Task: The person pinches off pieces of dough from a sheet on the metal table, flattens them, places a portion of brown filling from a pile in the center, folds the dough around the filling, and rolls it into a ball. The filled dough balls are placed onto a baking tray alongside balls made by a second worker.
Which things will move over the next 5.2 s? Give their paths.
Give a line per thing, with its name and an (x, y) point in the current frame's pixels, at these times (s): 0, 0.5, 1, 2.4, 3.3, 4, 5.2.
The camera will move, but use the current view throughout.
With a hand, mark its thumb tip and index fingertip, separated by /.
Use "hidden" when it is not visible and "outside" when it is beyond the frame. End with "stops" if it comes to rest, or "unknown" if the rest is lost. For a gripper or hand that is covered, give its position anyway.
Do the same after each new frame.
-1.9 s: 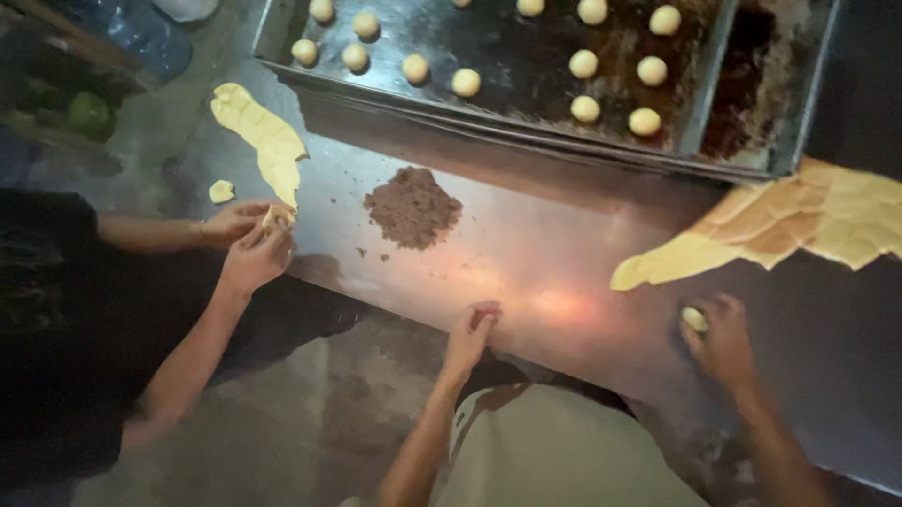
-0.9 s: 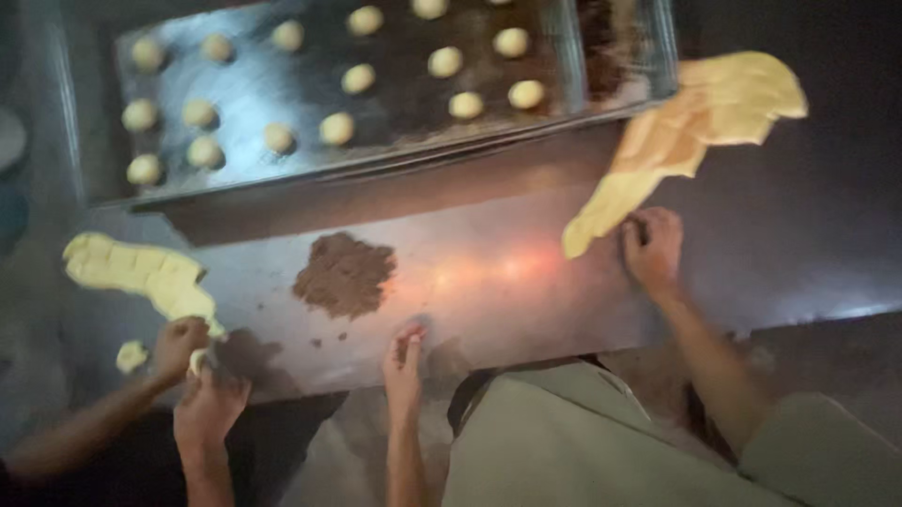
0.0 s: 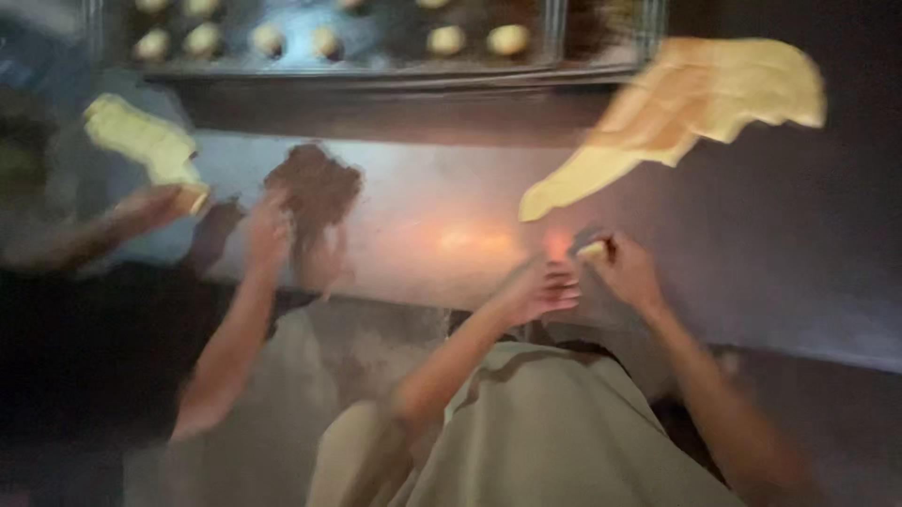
yellow dough piece: (592, 249) (415, 299) (372, 298) (372, 273) (550, 219) (586, 256) (587, 259)
lump of brown filling: hidden hidden (382, 161) (386, 187) hidden hidden hidden
left hand: (543, 253)/(568, 270) (402, 287)/(410, 278) (370, 298)/(377, 283) (351, 253)/(368, 271) (547, 236)/(553, 212) (574, 269)/(583, 242) (554, 272)/(559, 233)
right hand: (583, 262)/(591, 244) (408, 201)/(404, 181) (381, 172)/(375, 160) (395, 197)/(386, 190) (557, 233)/(567, 198) (593, 252)/(592, 237) (594, 267)/(592, 258)

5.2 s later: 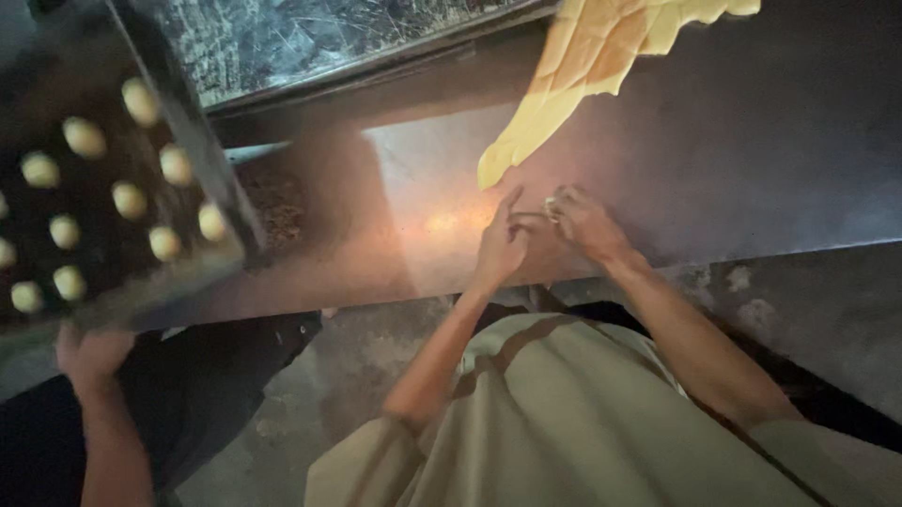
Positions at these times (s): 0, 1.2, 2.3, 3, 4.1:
yellow dough piece: (551, 210) hidden (633, 174) (551, 31) outside
left hand: (521, 231)/(516, 190) (480, 187)/(479, 175) (431, 243)/(436, 232) (368, 256)/(371, 245) (449, 251)/(452, 243)
right hand: (561, 216)/(556, 208) (583, 225)/(580, 181) (612, 183)/(619, 187) (542, 62)/(556, 33) (708, 78)/(708, 76)

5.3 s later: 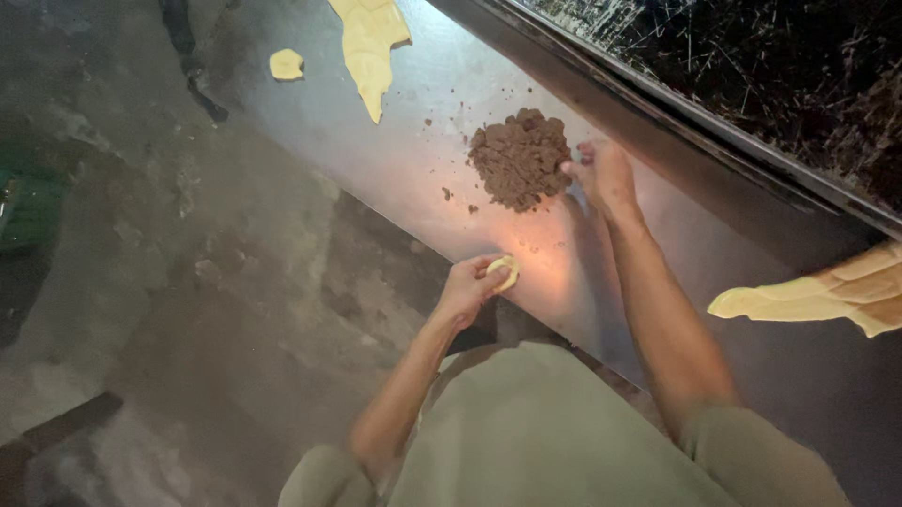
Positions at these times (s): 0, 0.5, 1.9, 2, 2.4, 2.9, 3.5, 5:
yellow dough piece: (502, 272) (490, 260) (492, 252) (503, 239) (574, 221) (679, 281) (722, 373) (720, 370)
lump of brown filling: hidden (572, 179) (584, 171) (594, 169) (588, 223) (684, 284) hidden hidden
left hand: (505, 271)/(509, 262) (486, 236)/(501, 242) (495, 243)/(501, 237) (499, 236)/(506, 228) (563, 216)/(571, 210) (670, 290)/(674, 264) (710, 374)/(727, 357) (701, 375)/(717, 330)
right hand: (564, 168)/(579, 149) (568, 179)/(573, 168) (579, 177)/(584, 164) (596, 179)/(601, 167) (592, 235)/(594, 221) (692, 296)/(694, 273) (731, 375)/(731, 364) (726, 377)/(735, 369)

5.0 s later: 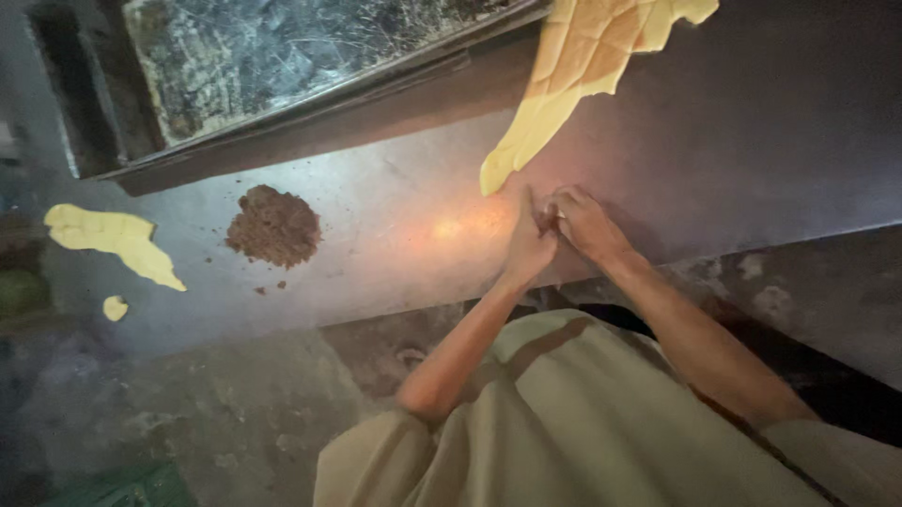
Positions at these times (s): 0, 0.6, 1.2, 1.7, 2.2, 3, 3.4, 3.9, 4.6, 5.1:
yellow dough piece: (551, 214) (617, 183) (612, 182) (608, 176) (608, 177) hidden hidden hidden hidden (513, 80)
left hand: (549, 228)/(527, 185) (474, 258)/(475, 243) (457, 261)/(463, 248) (461, 264)/(466, 253) (442, 272)/(446, 262) (438, 275)/(441, 265) (439, 284)/(440, 274) (433, 265)/(437, 257) (423, 269)/(427, 259) (404, 284)/(408, 273)
right hand: (552, 217)/(550, 206) (632, 195)/(614, 181) (614, 184)/(618, 193) (626, 182)/(606, 177) (614, 185)/(604, 179) (596, 182)/(603, 168) (596, 185)/(599, 173) (613, 187)/(614, 177) (608, 147)/(616, 137) (517, 103)/(515, 58)

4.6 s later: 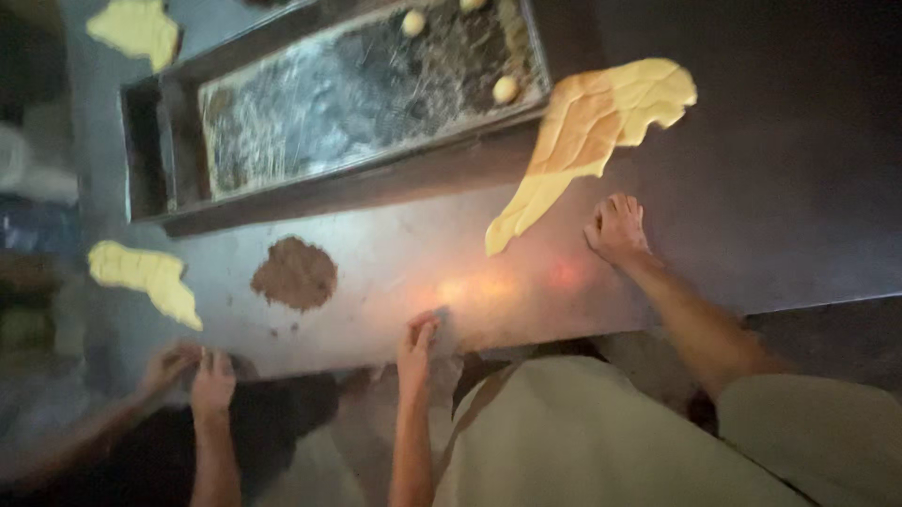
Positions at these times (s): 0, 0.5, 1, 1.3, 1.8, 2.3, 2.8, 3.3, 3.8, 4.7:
yellow dough piece: hidden (513, 167) (454, 109) stops
yellow dough piece: hidden hidden hidden hidden (663, 120) (531, 282) (390, 363) (378, 370) (382, 359) (390, 336)
lump of brown filling: hidden hidden hidden hidden hidden hidden hidden hidden (319, 239) (358, 253)
left hand: (428, 324)/(432, 316) (409, 338)/(413, 329) (365, 358)/(368, 349) (388, 343)/(393, 334) (435, 345)/(436, 337) (506, 276)/(536, 282) (377, 360)/(384, 351) (364, 364)/(375, 359) (363, 338)/(385, 352) (383, 327)/(394, 322)
right hand: (599, 225)/(605, 217) (518, 185)/(518, 151) (506, 206)/(515, 178) (627, 196)/(644, 181) (649, 108)/(682, 99) (538, 302)/(529, 269) (357, 261)/(359, 254) (307, 241)/(306, 232) (323, 242)/(319, 235) (362, 242)/(358, 234)

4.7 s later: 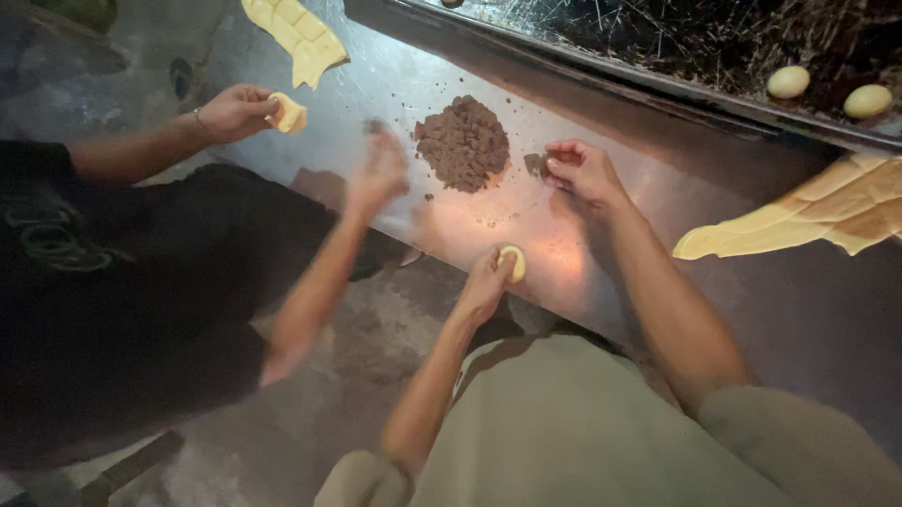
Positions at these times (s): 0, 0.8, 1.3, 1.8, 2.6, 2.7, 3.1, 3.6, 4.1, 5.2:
yellow dough piece: (513, 263) (524, 236) (585, 223) (725, 280) (717, 317) (717, 318) (725, 320) (733, 316) (723, 306) (812, 338)
lump of brown filling: (537, 165) (551, 169) (632, 211) (726, 287) hidden hidden hidden hidden hidden hidden
left hand: (516, 252)/(522, 252) (522, 229)/(527, 220) (569, 218)/(582, 213) (712, 274)/(729, 259) (699, 319)/(714, 310) (703, 320)/(724, 296) (703, 318)/(737, 305) (701, 313)/(720, 308) (706, 299)/(721, 288) (578, 290)/(582, 285)
right hand: (551, 157)/(550, 144) (555, 170)/(553, 157) (640, 214)/(643, 197) (748, 289)/(759, 255) (728, 314)/(735, 304) (721, 314)/(724, 312) (732, 327)/(733, 313) (740, 323)/(742, 312) (729, 319)/(732, 305) (809, 346)/(814, 335)

